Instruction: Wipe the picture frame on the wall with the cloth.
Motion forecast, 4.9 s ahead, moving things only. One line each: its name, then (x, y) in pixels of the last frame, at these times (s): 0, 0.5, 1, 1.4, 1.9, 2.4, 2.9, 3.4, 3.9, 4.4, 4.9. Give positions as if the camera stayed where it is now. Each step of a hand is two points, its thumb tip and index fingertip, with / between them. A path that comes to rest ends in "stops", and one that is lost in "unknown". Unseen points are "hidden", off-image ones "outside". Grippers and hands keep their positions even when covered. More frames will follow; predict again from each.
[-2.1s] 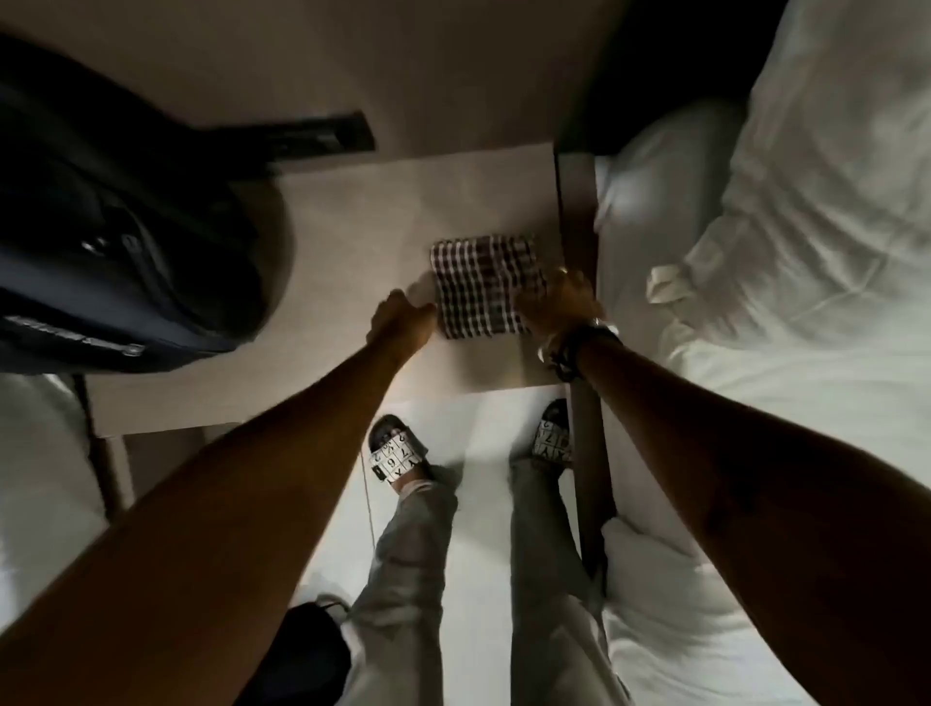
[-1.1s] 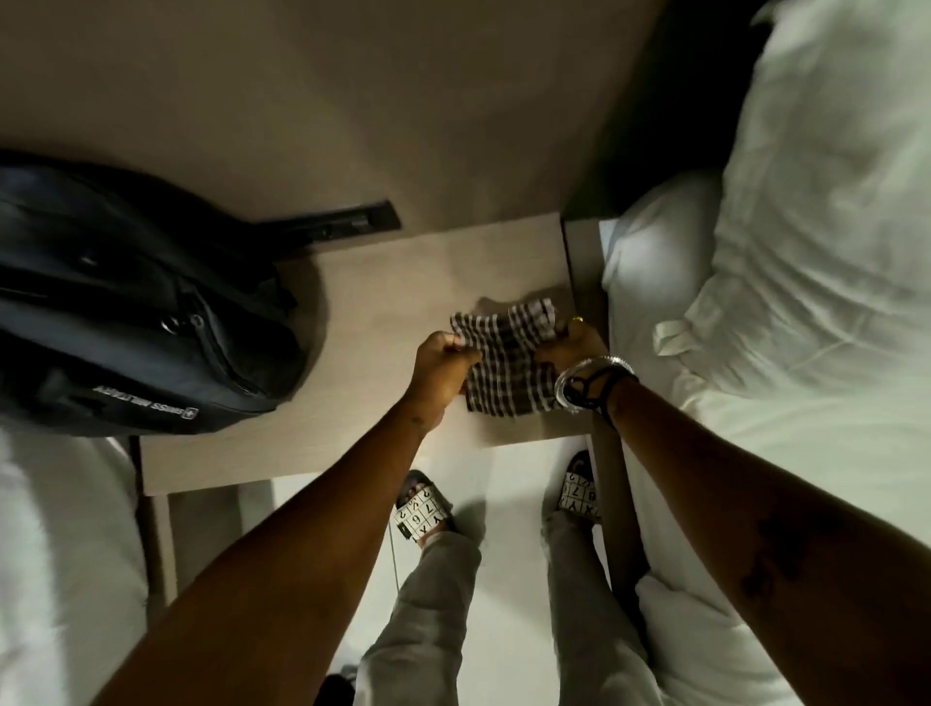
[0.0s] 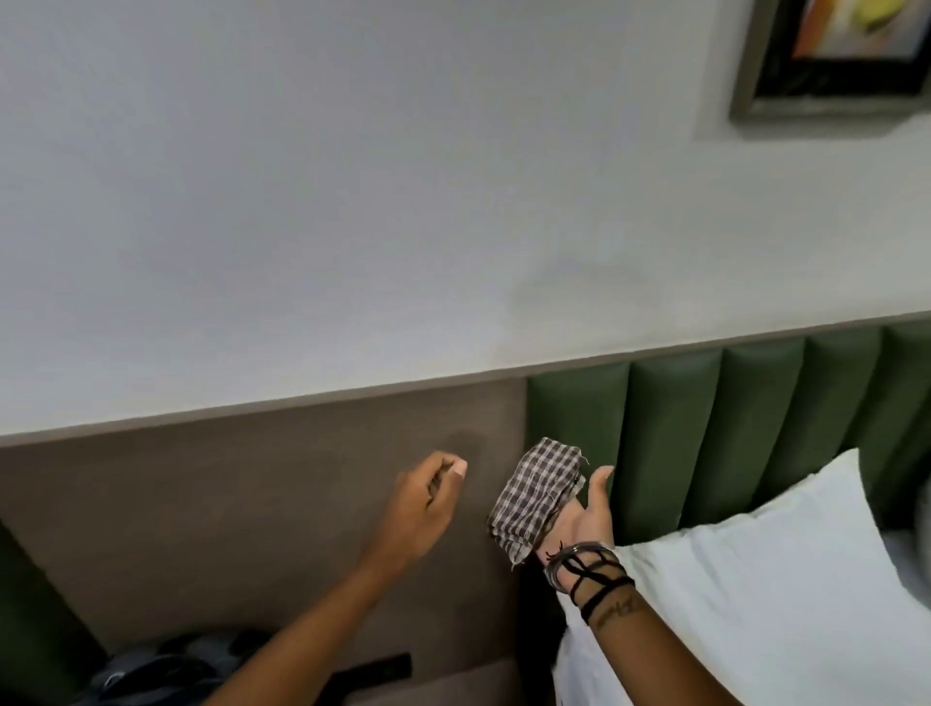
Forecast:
checkered cloth: (537, 496) (728, 311) (886, 70) outside outside outside (801, 58) (840, 96) (787, 107) (780, 109) (890, 95)
left hand: (462, 457)/(465, 470) (588, 242)/(588, 197) outside outside outside outside outside outside outside outside outside
right hand: (613, 459)/(535, 465) (857, 286)/(737, 288) outside outside outside outside (751, 87)/(782, 30) (817, 107)/(842, 73) (756, 98)/(770, 65) (756, 114)/(781, 73) (861, 88)/(887, 75)

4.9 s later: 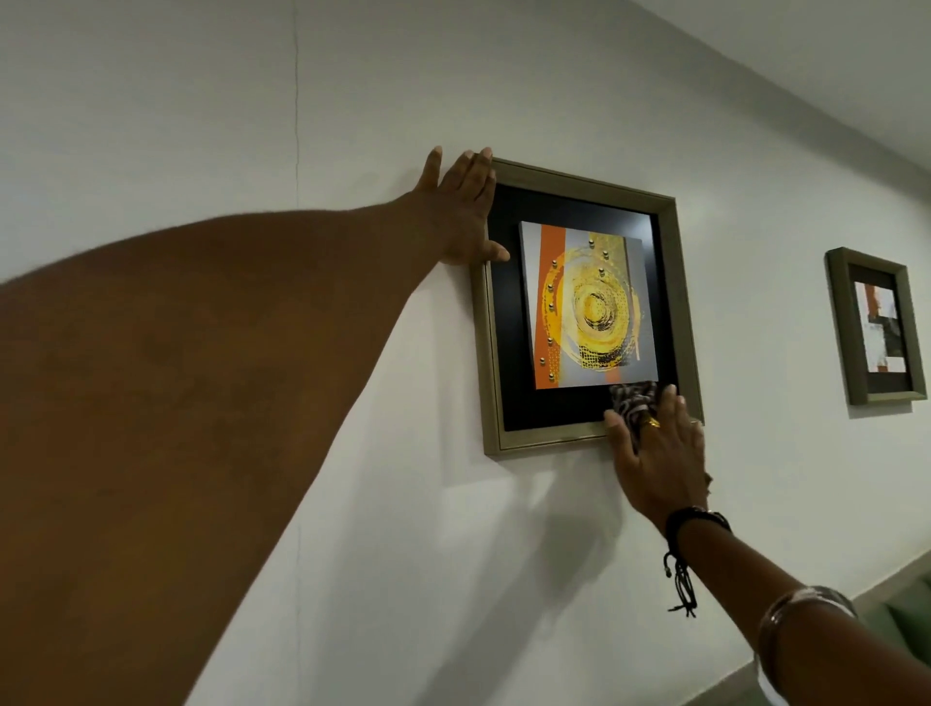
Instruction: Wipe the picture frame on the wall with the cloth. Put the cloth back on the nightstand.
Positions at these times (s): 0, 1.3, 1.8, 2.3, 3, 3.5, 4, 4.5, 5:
checkered cloth: (647, 419) (657, 421) (572, 435) (592, 433) (580, 475) outside outside hidden hidden
left hand: (507, 249)/(490, 165) (508, 278)/(489, 173) (506, 275)/(490, 172) (509, 275)/(489, 176) (513, 405)/(544, 352) outside outside unknown
right hand: (614, 418)/(637, 399) (626, 401)/(641, 419) (532, 432)/(552, 402) (554, 439)/(584, 403) (561, 484)/(568, 456) outside outside unknown

